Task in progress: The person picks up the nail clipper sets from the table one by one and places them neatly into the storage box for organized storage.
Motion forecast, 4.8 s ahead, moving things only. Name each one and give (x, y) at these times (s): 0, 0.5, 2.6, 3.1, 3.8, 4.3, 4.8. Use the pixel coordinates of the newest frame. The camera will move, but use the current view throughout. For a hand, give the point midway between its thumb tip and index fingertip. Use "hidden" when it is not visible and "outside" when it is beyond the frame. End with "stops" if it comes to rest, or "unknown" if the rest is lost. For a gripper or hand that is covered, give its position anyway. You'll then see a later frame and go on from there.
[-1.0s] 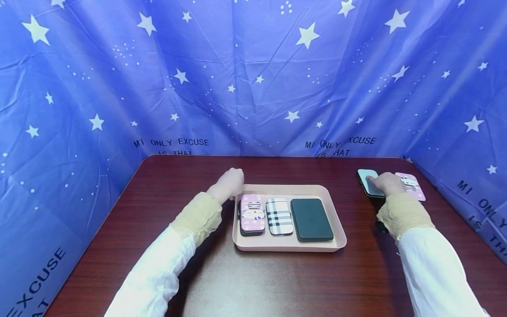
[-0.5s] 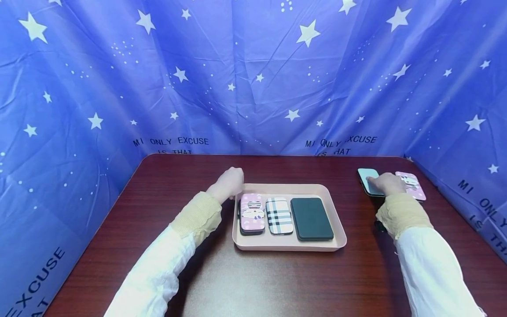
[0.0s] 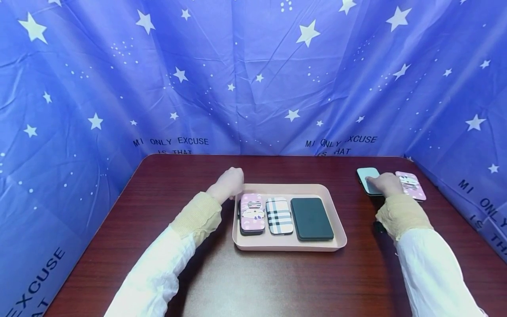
mint green nail clipper case: (370, 180) (370, 180) (373, 167) (370, 157) (363, 144) (350, 142) (334, 145)
right hand: (385, 180) (383, 181) (386, 166) (383, 155) (375, 141) (363, 138) (347, 142)

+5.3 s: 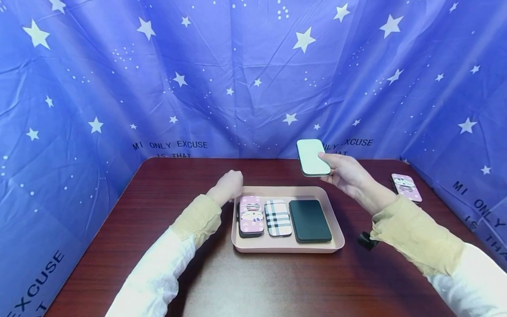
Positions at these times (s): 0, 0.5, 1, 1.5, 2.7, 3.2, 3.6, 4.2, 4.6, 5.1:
mint green nail clipper case: (314, 158) (300, 172) (290, 187) (283, 199) (278, 210) stops
right hand: (325, 155) (312, 170) (301, 185) (293, 199) (289, 209) (290, 210) (291, 211) (289, 216) stops

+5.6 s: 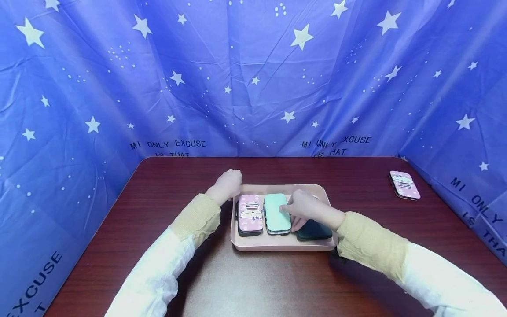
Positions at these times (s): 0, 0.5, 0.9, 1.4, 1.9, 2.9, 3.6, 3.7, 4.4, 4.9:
right hand: (291, 213) (293, 210) (299, 201) (309, 183) (321, 165) (376, 134) (396, 130) (398, 131) (406, 134) (416, 146)

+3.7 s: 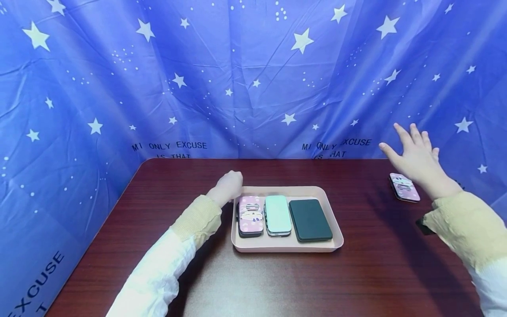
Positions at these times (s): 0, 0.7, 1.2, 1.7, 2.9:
right hand: (397, 133) (405, 136) (415, 148) (423, 164) (423, 193)

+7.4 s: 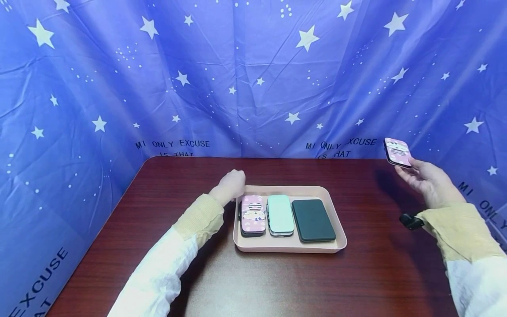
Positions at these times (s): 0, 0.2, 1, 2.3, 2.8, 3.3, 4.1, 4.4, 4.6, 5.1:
pink cartoon nail clipper case: hidden (396, 147) (382, 142) (343, 176) (334, 190) (323, 202) (314, 212) stops

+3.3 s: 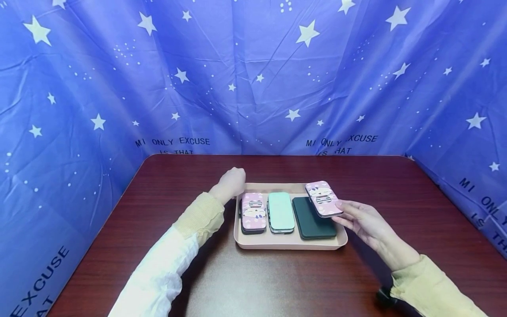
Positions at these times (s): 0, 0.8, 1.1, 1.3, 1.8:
pink cartoon nail clipper case: (324, 199) (315, 210) stops
right hand: (343, 205) (334, 212) (333, 214) (333, 216) (331, 219)

